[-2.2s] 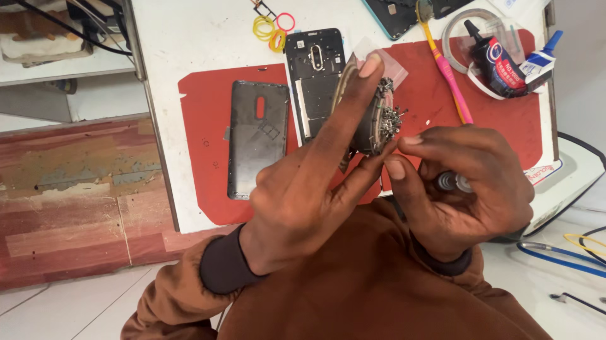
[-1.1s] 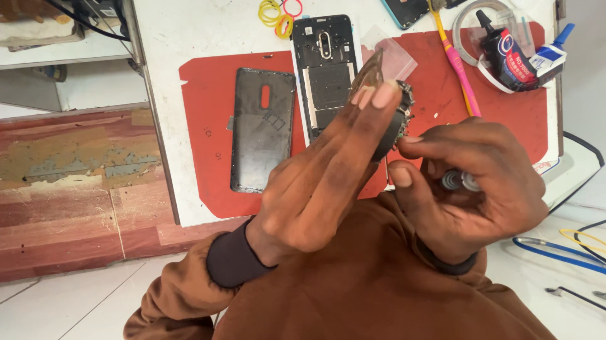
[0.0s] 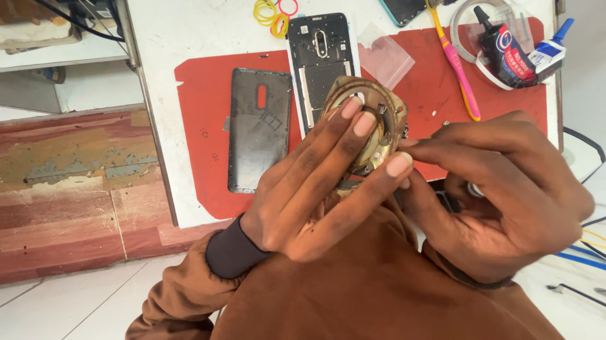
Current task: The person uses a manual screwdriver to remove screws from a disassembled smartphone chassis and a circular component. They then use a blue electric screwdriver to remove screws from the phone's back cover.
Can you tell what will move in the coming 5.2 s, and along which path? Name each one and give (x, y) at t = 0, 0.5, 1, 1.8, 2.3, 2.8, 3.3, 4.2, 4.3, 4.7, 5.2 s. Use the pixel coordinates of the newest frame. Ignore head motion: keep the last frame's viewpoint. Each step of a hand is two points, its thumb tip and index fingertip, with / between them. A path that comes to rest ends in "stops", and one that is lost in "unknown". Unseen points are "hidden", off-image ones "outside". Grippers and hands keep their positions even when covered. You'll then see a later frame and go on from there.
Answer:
round speaker magnet with screws: (367, 127) (353, 133) (347, 129) (365, 133) (319, 118) (327, 130) (343, 135) (352, 140) (350, 139) (349, 134) (308, 116)
silver precision screwdriver: (471, 191) (432, 172) (417, 175) hidden hidden hidden (411, 172) (426, 165) (428, 164) (412, 149) (432, 157)
left hand: (385, 169)/(395, 152) (366, 164)/(389, 150) (354, 159)/(384, 143) (348, 154)/(349, 122) (343, 150)/(299, 91) (340, 170)/(308, 109) (341, 165)/(327, 133) (349, 169)/(344, 138) (347, 167)/(342, 135) (351, 166)/(342, 129) (326, 154)/(291, 102)
right hand: (402, 165)/(429, 140) (384, 148)/(409, 138) (383, 148)/(397, 131) (411, 121)/(404, 123) (376, 153)/(384, 146) (339, 184)/(345, 170) (376, 160)/(381, 143) (373, 135)/(388, 131) (371, 137)/(389, 129) (384, 123)/(395, 125) (389, 134)/(403, 139)

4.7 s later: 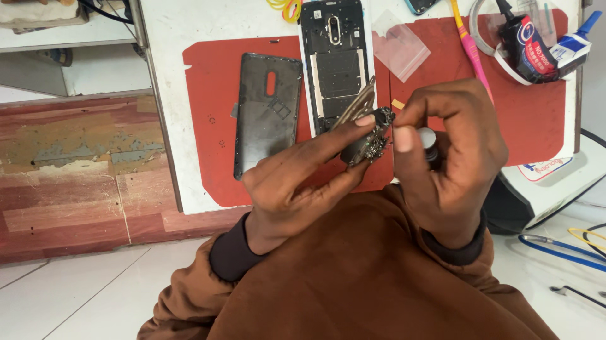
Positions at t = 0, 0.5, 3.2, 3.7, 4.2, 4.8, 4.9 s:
round speaker magnet with screws: (362, 127) (321, 108) hidden hidden hidden hidden hidden
silver precision screwdriver: (427, 144) (446, 154) (400, 126) (397, 94) (396, 95) (398, 99) (398, 100)
left hand: (362, 161)/(356, 122) (338, 148)/(305, 92) unknown
right hand: (399, 116)/(410, 119) (403, 129)/(416, 135) (394, 127)/(434, 82) (393, 98)/(439, 48) (390, 96)/(436, 50) (386, 102)/(443, 50) (384, 105)/(441, 54)

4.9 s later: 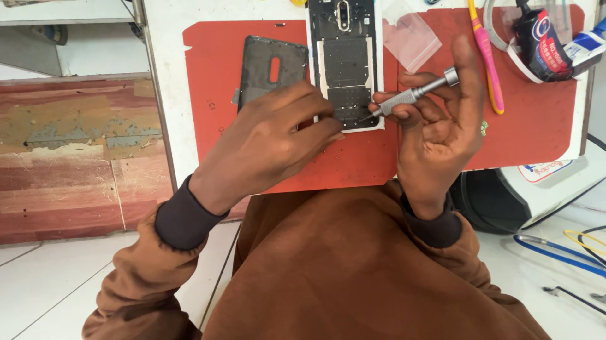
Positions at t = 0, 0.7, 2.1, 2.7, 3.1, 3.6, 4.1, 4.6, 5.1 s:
silver precision screwdriver: (412, 95) (387, 117) (386, 117) (380, 119) (378, 120) (376, 120) (377, 119) (377, 122) (381, 120)
left hand: (330, 141)/(329, 128) (337, 138)/(335, 119) stops
right hand: (397, 100)/(460, 49) (409, 112)/(400, 90) (391, 114)/(385, 103) (395, 111)/(379, 111) (406, 113)/(384, 103) (387, 118)/(370, 114) (395, 111)/(384, 96) (388, 125)/(380, 114) (387, 121)/(391, 96)

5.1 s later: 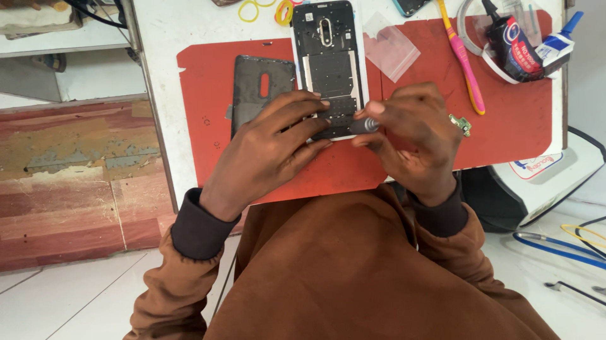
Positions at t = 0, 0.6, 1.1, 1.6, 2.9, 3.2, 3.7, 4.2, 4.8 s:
silver precision screwdriver: (365, 126) (363, 137) (360, 137) (372, 97) (318, 133) stops
left hand: (325, 147)/(324, 124) (315, 139)/(323, 120) (297, 116)/(308, 99) (313, 153)/(311, 112) (306, 137)/(305, 117) (311, 154)/(309, 99) (313, 148)/(309, 100) stops
right hand: (372, 127)/(372, 103) (358, 145)/(384, 93) (357, 144)/(378, 91) (358, 112)/(416, 50) (327, 138)/(315, 124) (348, 124)/(310, 125) (348, 127)/(319, 126) (345, 123)/(313, 118) (339, 118)/(307, 119)

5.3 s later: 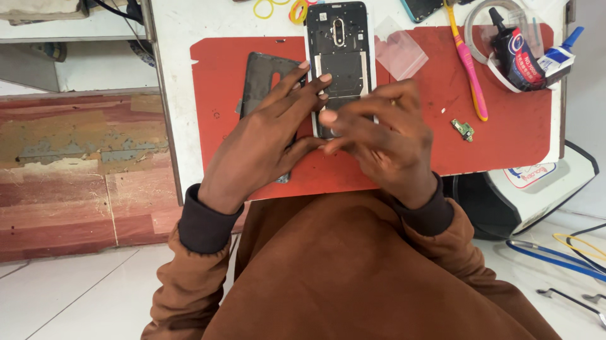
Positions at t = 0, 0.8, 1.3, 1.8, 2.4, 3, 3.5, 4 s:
silver precision screwdriver: (333, 127) (333, 126) (356, 111) (364, 128) (387, 92) (367, 90) (352, 106) (340, 109)
right hand: (334, 131)/(324, 114) (337, 123)/(320, 114) (350, 121)/(382, 71) (358, 137)/(395, 91) (370, 101)/(425, 48) (352, 100)/(405, 47) (337, 116)/(377, 59) (328, 123)/(341, 86)

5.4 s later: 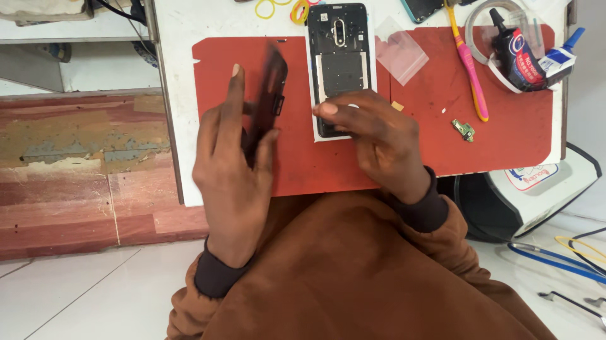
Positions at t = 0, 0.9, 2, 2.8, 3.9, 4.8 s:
silver precision screwdriver: (341, 113) (340, 111) (337, 111) (433, 105) (412, 125) (412, 125)
blue phone back cover with black inside: (265, 104) (239, 68) (256, 60) (229, 52) (253, 107) (308, 94)
left hand: (273, 133)/(237, 71) (286, 117)/(292, 83) (290, 128)/(280, 125) (281, 114)/(273, 92) (206, 118)/(272, 77) (270, 83)/(332, 57)
right hand: (352, 118)/(327, 107) (346, 116)/(328, 96) (355, 112)/(328, 86) (420, 109)/(462, 60) outside (479, 16)/outside

